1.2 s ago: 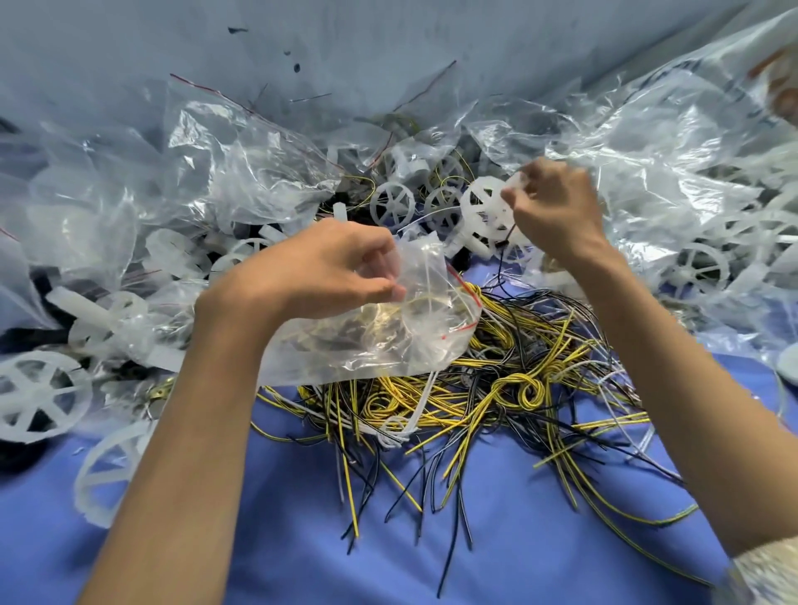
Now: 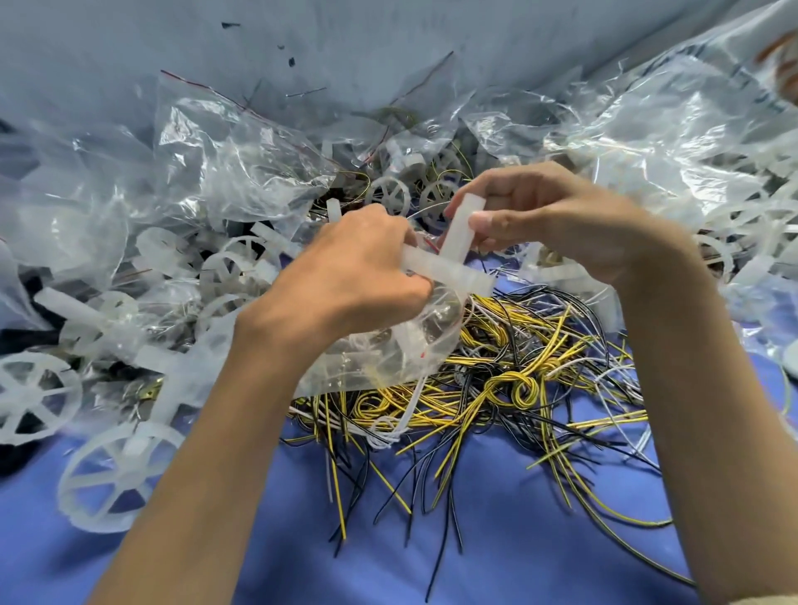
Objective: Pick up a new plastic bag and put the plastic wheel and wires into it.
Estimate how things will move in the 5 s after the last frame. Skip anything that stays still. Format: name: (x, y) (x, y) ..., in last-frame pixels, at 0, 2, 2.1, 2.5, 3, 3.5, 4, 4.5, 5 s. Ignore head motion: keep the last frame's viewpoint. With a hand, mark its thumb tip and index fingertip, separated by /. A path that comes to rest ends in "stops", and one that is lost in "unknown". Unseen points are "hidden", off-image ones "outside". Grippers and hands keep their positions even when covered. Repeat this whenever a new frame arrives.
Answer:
clear zip bag with red seal: (380, 343) (383, 349) (377, 347) (370, 324) (371, 327) (365, 328) (345, 323) (340, 316) (340, 317)
white plastic wheel with stem: (424, 306) hidden hidden (333, 359) (328, 364) (312, 367) (295, 353) (289, 347) (286, 350)
white plastic wheel with stem: hidden (458, 231) (458, 231) (458, 231) (450, 237) (446, 174) (394, 245) (371, 280) (358, 298)
left hand: (417, 270)/(419, 268) (418, 243)/(455, 258) (400, 245)/(434, 257) (368, 243)/(383, 262) (389, 251)/(379, 275) (375, 271)/(400, 264) (380, 247)/(413, 210) (359, 207)/(405, 198) (367, 213)/(406, 184)

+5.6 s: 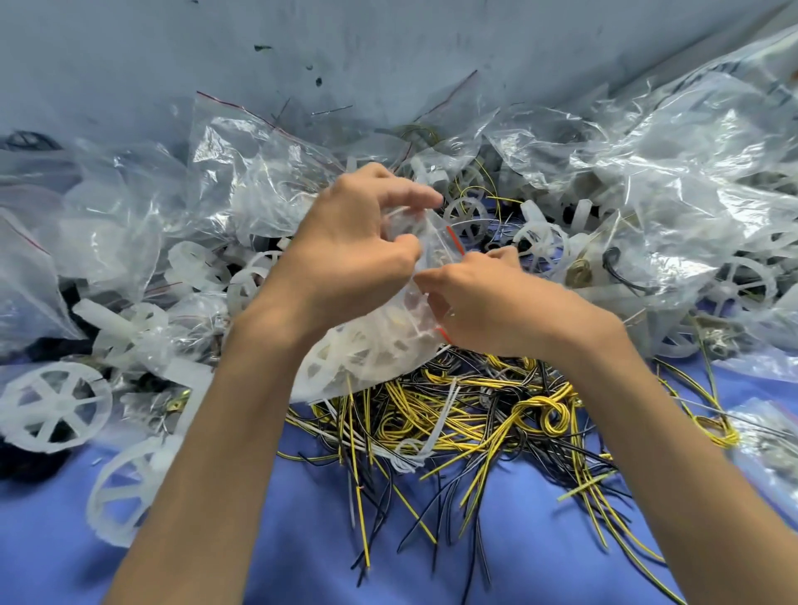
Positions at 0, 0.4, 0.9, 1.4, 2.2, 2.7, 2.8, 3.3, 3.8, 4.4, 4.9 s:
clear zip bag with red seal: (372, 333) (373, 347) (362, 344) (358, 345) (364, 352) (340, 339) (332, 339) (320, 352) (306, 372) (319, 361) (330, 363)
white plastic wheel with stem: (324, 362) (316, 367) (306, 373) (311, 371) (316, 375) (297, 383) (292, 381) (278, 388) (269, 402) (271, 399) (289, 395)
white plastic wheel with stem: (384, 337) (367, 356) (364, 361) (358, 358) (355, 365) (338, 364) (332, 360) (326, 370) (317, 372) (322, 370) hidden
small black plastic part: (478, 271) (478, 271) (478, 271) (478, 271) (478, 271) (478, 271) (478, 271) (478, 271) (468, 270) (469, 250) (361, 307)
left hand: (398, 233)/(447, 194) (423, 266)/(467, 235) (410, 251)/(458, 227) (412, 244)/(463, 220) (426, 248)/(477, 225) (370, 245)/(416, 220) (355, 242)/(400, 215) (316, 288)/(360, 277) (312, 304)/(344, 313) (361, 273)/(366, 297) (368, 269)/(389, 291)
right hand: (424, 302)/(438, 311) (393, 354)/(402, 312) (375, 317)/(405, 301) (402, 314)/(397, 309) (369, 349)/(367, 320) (370, 320)/(368, 324) (380, 297)/(374, 295) (456, 286)/(453, 274) (463, 253)/(459, 250) (478, 247)/(474, 244) (378, 306)/(380, 306)

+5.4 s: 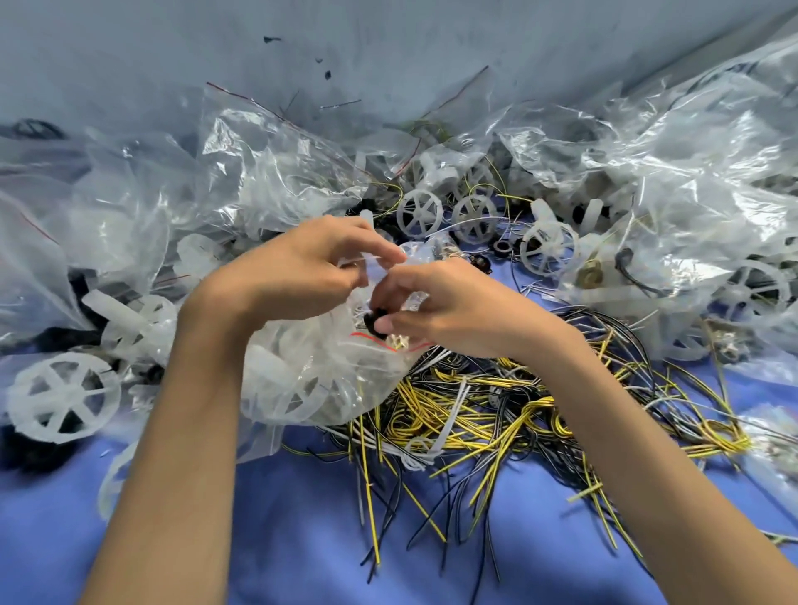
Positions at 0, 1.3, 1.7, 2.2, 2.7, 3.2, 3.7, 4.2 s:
clear zip bag with red seal: (327, 353) (327, 337) (323, 338) (324, 341) (320, 339) (323, 338) (333, 340) (363, 352)
white plastic wheel with stem: (291, 389) (284, 389) (283, 390) (283, 390) (281, 389) (282, 391) (288, 392) (314, 393)
knotted black wire bundle: hidden hidden hidden hidden hidden (498, 306) (503, 271) (484, 249)
grey-white wire bundle: (454, 339) (454, 339) (473, 333) (497, 336) stops
left hand: (355, 269)/(415, 266) (328, 239)/(379, 233) (327, 241)/(366, 235) (335, 242)/(371, 237) (327, 238)/(363, 237) (325, 238)/(363, 233) (350, 241)/(390, 242) (445, 270)/(451, 251)
right hand: (374, 324)/(370, 312) (470, 276)/(460, 267) (478, 346)/(454, 327) (481, 274)/(474, 272) (392, 396)/(387, 366) (465, 294)/(469, 303) (502, 202)/(502, 242) (499, 196)/(481, 178)

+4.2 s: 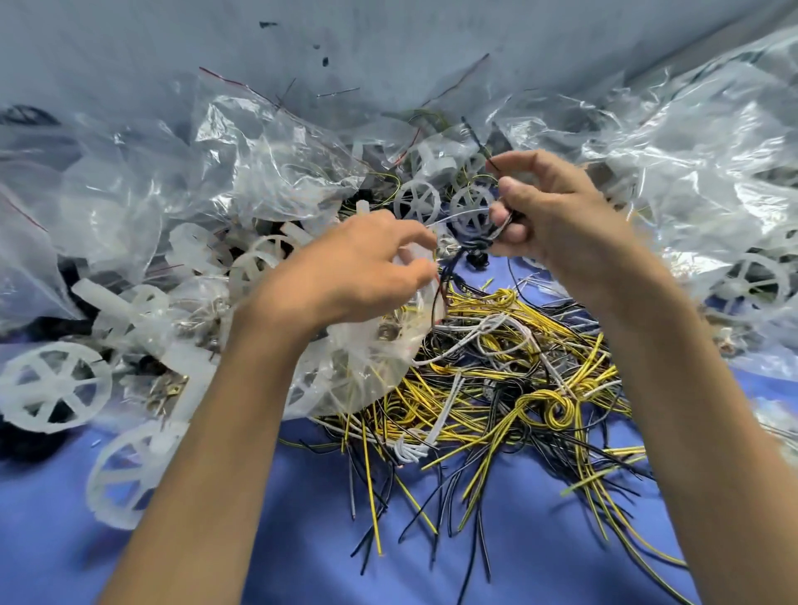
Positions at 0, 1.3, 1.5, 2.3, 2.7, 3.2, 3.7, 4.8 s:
clear zip bag with red seal: (355, 343) (368, 332) (366, 330) (359, 330) (350, 336) (348, 328) (345, 333) (354, 315)
knotted black wire bundle: (480, 240) (434, 237) (434, 236) (412, 259) (383, 295) (348, 336) (317, 374) (317, 352)
left hand: (440, 260)/(446, 241) (434, 204)/(413, 239) (437, 211)/(424, 232) (405, 219)/(432, 213) (424, 228)/(454, 222) (425, 228)/(452, 221) (417, 220)/(454, 212) (396, 212)/(429, 205)
right hand: (495, 184)/(477, 166) (432, 237)/(413, 240) (440, 236)/(433, 251) (436, 231)/(418, 239) (399, 292)/(405, 302) (357, 311)/(347, 288) (340, 303)/(335, 261) (472, 331)/(459, 323)

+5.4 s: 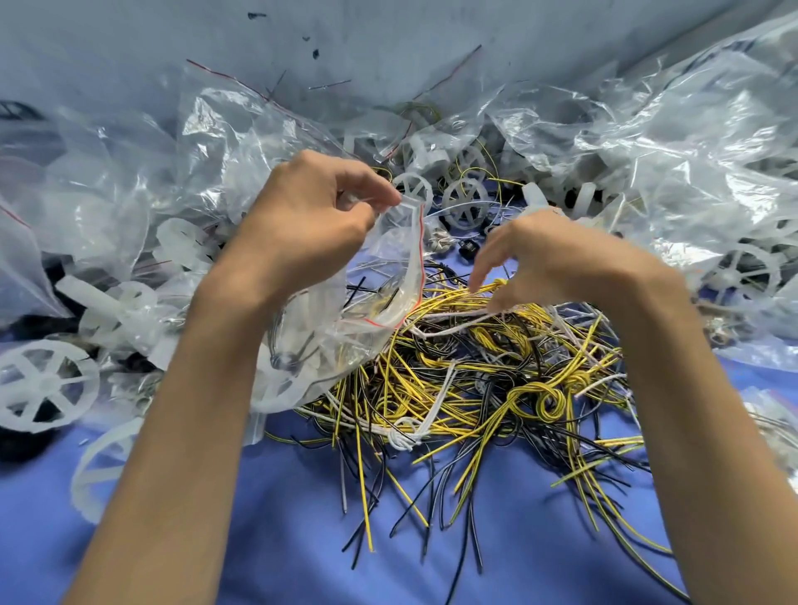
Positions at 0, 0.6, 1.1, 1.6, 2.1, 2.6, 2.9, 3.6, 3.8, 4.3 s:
clear zip bag with red seal: (339, 312) (334, 311) (349, 322) (352, 324) (352, 324) (339, 320) (337, 318) (329, 317) (332, 315) (344, 310)
grey-white wire bundle: (480, 317) (441, 283) (475, 209) (456, 174) (454, 157) (399, 267) (372, 267) hidden hidden hidden
left hand: (384, 200)/(412, 195) (379, 199)/(407, 195) (413, 224)/(437, 214) (436, 228)/(432, 225) (441, 225)/(438, 226) (387, 212)/(421, 216) (400, 202)/(423, 206) (422, 171)/(415, 201) (424, 170)/(406, 206) (433, 176)/(418, 211)
right hand: (478, 308)/(460, 291) (438, 281)/(430, 287) (482, 205)/(481, 222) (467, 169)/(468, 187) (455, 148)/(450, 151) (399, 248)/(375, 269) (375, 261)/(363, 253) (359, 288)/(352, 320) (366, 290)/(347, 259) (405, 248)/(383, 234)

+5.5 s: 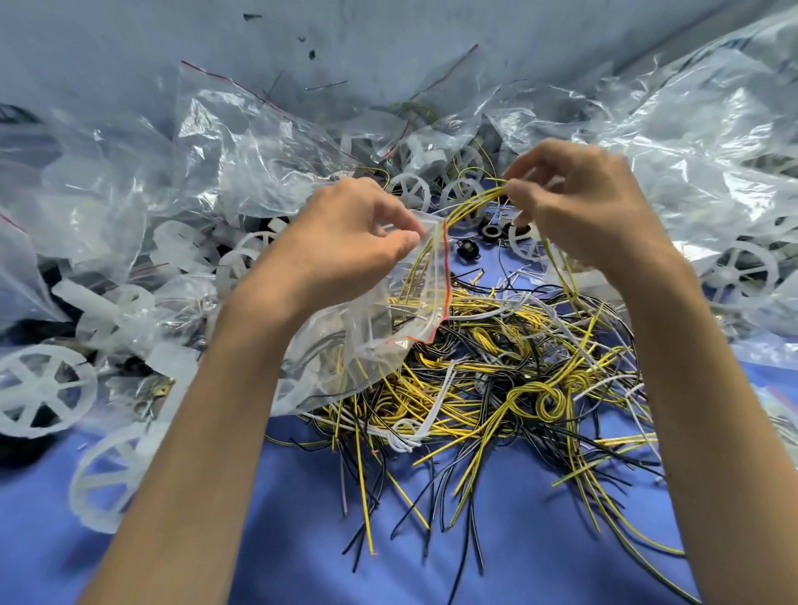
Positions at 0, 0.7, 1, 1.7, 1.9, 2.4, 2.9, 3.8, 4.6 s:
clear zip bag with red seal: (364, 322) (363, 320) (361, 321) (342, 321) (355, 327) (364, 326) (361, 334) (360, 323) (345, 322)
knotted yellow wire bundle: (505, 193) (518, 141) (481, 146) (364, 170) (390, 187) (402, 194) (401, 194) (462, 176) (380, 269)
left hand: (421, 227)/(432, 230) (427, 210)/(418, 213) (435, 212)/(422, 216) (389, 174)/(397, 224) (403, 194)/(415, 240) (416, 199)/(414, 247) (431, 187)/(432, 239) (399, 231)/(423, 226) (379, 216)/(422, 216)
right hand: (506, 181)/(500, 176) (522, 138)/(516, 105) (500, 154)/(489, 92) (503, 218)/(507, 225) (494, 246)/(478, 200) (501, 180)/(476, 100) (373, 285)/(388, 168) (468, 166)/(449, 201) (405, 259)/(378, 256)

